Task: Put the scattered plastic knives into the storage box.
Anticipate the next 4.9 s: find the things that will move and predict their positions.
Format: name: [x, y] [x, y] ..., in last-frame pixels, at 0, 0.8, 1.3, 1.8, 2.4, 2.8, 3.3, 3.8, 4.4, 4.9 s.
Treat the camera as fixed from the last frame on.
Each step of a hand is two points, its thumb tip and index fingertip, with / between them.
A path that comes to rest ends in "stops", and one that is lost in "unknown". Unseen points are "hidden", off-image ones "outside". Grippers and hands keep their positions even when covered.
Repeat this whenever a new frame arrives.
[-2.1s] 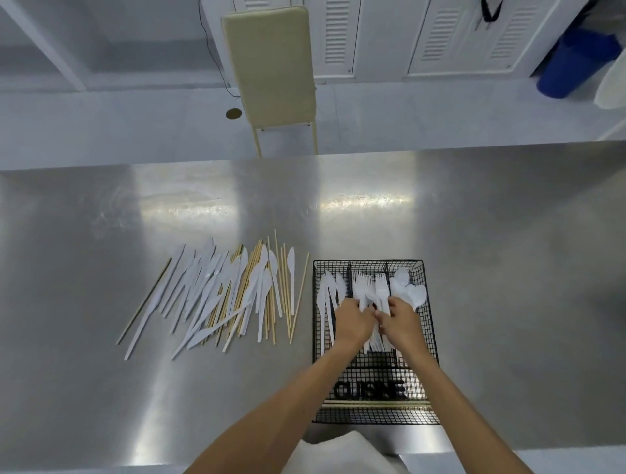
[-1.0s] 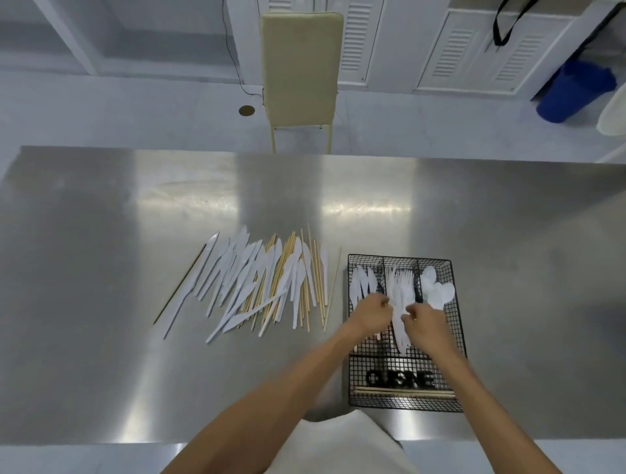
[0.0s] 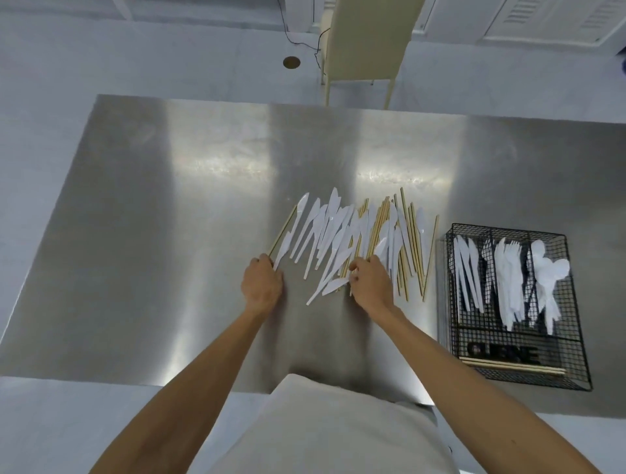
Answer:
bunch of white plastic knives: [288, 237] [289, 229] [293, 225] [293, 221] [302, 227] [300, 235] [301, 236] [295, 238] [304, 239] [309, 241]
bunch of white plastic knives: [350, 277] [351, 262] [349, 256] [341, 236] [348, 236] [343, 225] [332, 215] [365, 223] [343, 220] [338, 220]
left hand: [277, 270]/[270, 268] [288, 248]/[283, 249] [292, 228]/[286, 231] [295, 224]/[296, 228] [306, 230]/[302, 235] [303, 236]/[304, 242] [312, 239]/[304, 243] [289, 243]/[287, 239] [302, 236]/[298, 246] [310, 243]/[307, 246]
right hand: [354, 273]/[351, 270] [338, 265]/[343, 271] [343, 261]/[346, 268] [327, 234]/[331, 238] [339, 237]/[341, 239] [340, 224]/[339, 226] [320, 215]/[327, 219] [358, 226]/[355, 225] [332, 224]/[338, 226] [331, 218]/[337, 224]

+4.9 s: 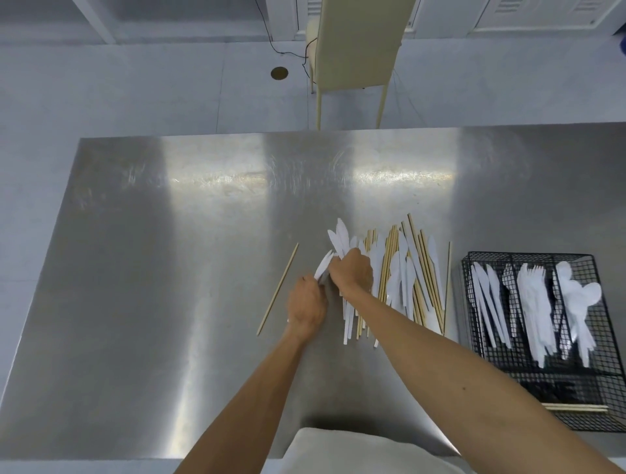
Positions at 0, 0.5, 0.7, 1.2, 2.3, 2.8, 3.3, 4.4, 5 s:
bunch of white plastic knives: [315, 280] [339, 277] [404, 285] [490, 307] [489, 298] [489, 298] [489, 298] hidden hidden
bunch of white plastic knives: [344, 254] [430, 289] [488, 306] [520, 312] [500, 297] [500, 297] [500, 297] hidden hidden
bunch of white plastic knives: hidden hidden hidden [350, 290] [350, 290] [350, 290] [345, 286] [341, 298] [335, 285]
bunch of white plastic knives: hidden hidden hidden hidden hidden hidden [443, 265] [424, 278] [403, 266]
left hand: [317, 285]/[313, 287] [345, 286]/[348, 292] [423, 297]/[424, 297] [511, 315]/[506, 319] [382, 304]/[379, 308] [392, 298]/[383, 304] [355, 295]/[346, 294] [350, 300]/[349, 310] [342, 287]/[340, 288]
right hand: [337, 256]/[343, 261] [425, 294]/[418, 283] [479, 313]/[473, 305] [517, 322]/[518, 320] [430, 278]/[435, 262] [446, 275]/[438, 274] [442, 270]/[449, 264] [424, 280]/[417, 285] [398, 280]/[401, 273]

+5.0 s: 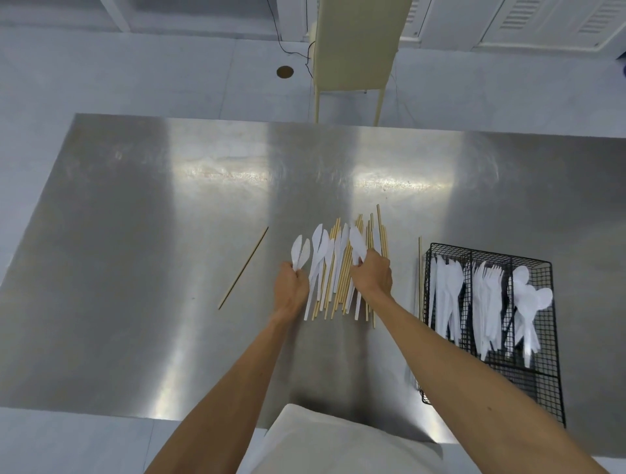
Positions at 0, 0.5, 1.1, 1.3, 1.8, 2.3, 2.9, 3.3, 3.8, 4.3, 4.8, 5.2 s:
bunch of white plastic knives: [296, 268] [297, 263] [303, 262] [305, 262] [292, 268] [283, 267] [292, 285] [305, 270] [423, 279] [444, 295] stops
bunch of white plastic knives: [363, 255] [381, 261] [361, 268] [365, 268] [366, 276] [379, 279] [359, 274] [396, 277] [469, 297] [460, 298] [455, 295] [455, 295]
left hand: [302, 269]/[300, 271] [301, 264]/[301, 267] [312, 268]/[308, 269] [307, 266]/[304, 269] [298, 279]/[289, 277] [290, 271]/[283, 273] [298, 292]/[293, 296] [313, 270]/[308, 278] [440, 273]/[433, 285] [446, 304]/[445, 305] [417, 290]/[423, 297] [324, 273]/[318, 273]
right hand: [357, 267]/[361, 262] [377, 263]/[370, 265] [351, 281]/[358, 278] [354, 279]/[357, 280] [357, 283]/[356, 281] [377, 282]/[371, 281] [349, 285]/[354, 282] [388, 282]/[386, 282] [460, 292]/[456, 296] [468, 310]/[463, 304] [443, 281]/[440, 274] [385, 268]/[380, 267]

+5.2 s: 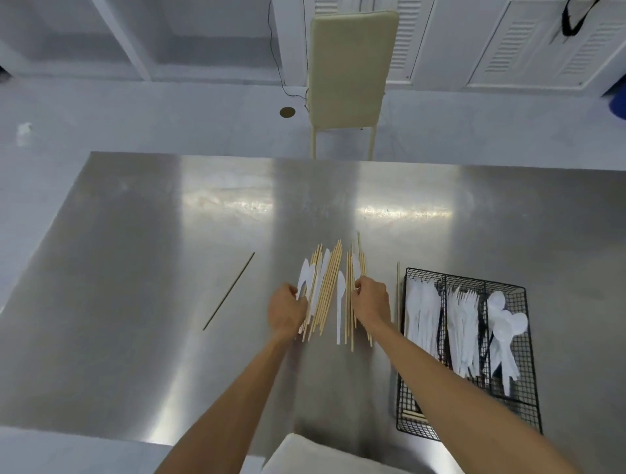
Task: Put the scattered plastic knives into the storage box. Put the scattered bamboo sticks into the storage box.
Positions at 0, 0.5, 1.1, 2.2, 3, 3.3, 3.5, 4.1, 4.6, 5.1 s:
bunch of white plastic knives: [300, 288] [301, 288] [304, 284] [304, 277] [280, 275] [306, 279] [350, 287] [418, 314] [417, 329] [417, 329]
bunch of white plastic knives: [358, 281] [357, 301] [343, 298] [339, 280] [323, 278] [351, 285] [393, 302] [431, 317] [428, 330] [428, 330]
left hand: [303, 296]/[298, 296] [299, 299]/[297, 308] [312, 292]/[309, 296] [315, 281]/[311, 284] [287, 277]/[286, 279] [310, 282]/[314, 286] [355, 296]/[357, 292] [420, 321]/[424, 321] [375, 293]/[382, 298] [247, 280]/[236, 273]
right hand: [362, 291]/[358, 291] [360, 295]/[359, 297] [336, 302]/[341, 304] [321, 282]/[330, 288] [315, 279]/[321, 284] [350, 293]/[348, 289] [386, 305]/[388, 296] [437, 328]/[442, 315] [412, 295]/[411, 286] [394, 266]/[409, 266]

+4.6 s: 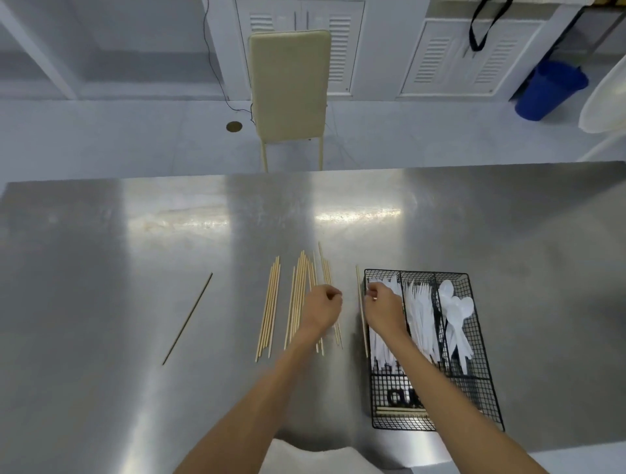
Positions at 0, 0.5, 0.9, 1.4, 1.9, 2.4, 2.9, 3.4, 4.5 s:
bunch of bamboo sticks: [188, 319] [192, 310] [203, 313] [251, 305] [257, 305] [265, 298] stops
bunch of bamboo sticks: [362, 311] [364, 308] [359, 308] [350, 300] [344, 306] [341, 294] [336, 289] [335, 282] [324, 289]
left hand: [337, 298]/[344, 301] [207, 303]/[194, 297] [203, 303]/[197, 312] [266, 297]/[262, 303] [265, 300]/[265, 307] [268, 291]/[267, 297] [270, 293]/[269, 299] [276, 292]/[272, 297] [275, 297]/[272, 303]
right hand: [371, 295]/[370, 285] [353, 269]/[366, 267] [351, 261]/[356, 264] [333, 291]/[334, 289] [335, 294]/[333, 296] [332, 286]/[336, 291] [333, 283]/[333, 288] [323, 283]/[328, 287] [321, 293]/[322, 295]

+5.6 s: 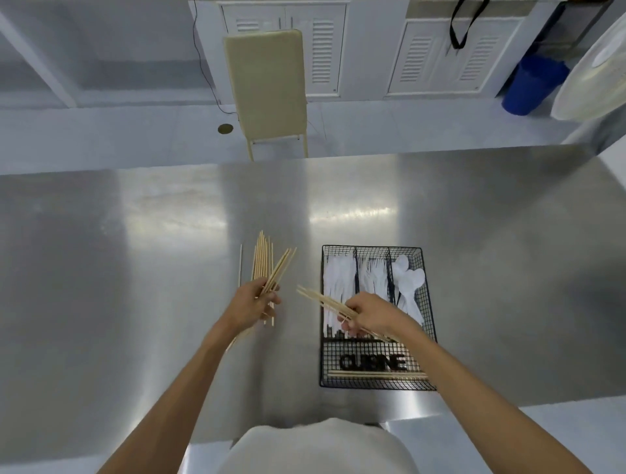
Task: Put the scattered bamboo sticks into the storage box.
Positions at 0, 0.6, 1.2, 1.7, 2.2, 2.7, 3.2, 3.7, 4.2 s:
bunch of bamboo sticks: [264, 293] [308, 316] [319, 322] [322, 325] [349, 328] [393, 346] [404, 364] [361, 356] [361, 356]
bunch of bamboo sticks: [347, 313] [390, 367] [383, 366] [383, 364] [379, 368] stops
left hand: [269, 294]/[276, 294] [308, 316]/[314, 315] [315, 320]/[322, 323] [316, 323]/[323, 323] [346, 325]/[350, 326] [386, 341]/[390, 345] [361, 367]/[368, 361] [340, 344]/[340, 340] [240, 281]/[237, 282]
right hand: [353, 326]/[344, 324] [397, 367]/[384, 373] [377, 367]/[369, 358] [372, 363]/[363, 347] [410, 341]/[416, 314] [426, 345]/[417, 339] [424, 376]/[429, 377] [380, 344]/[384, 346] [284, 283]/[282, 284]

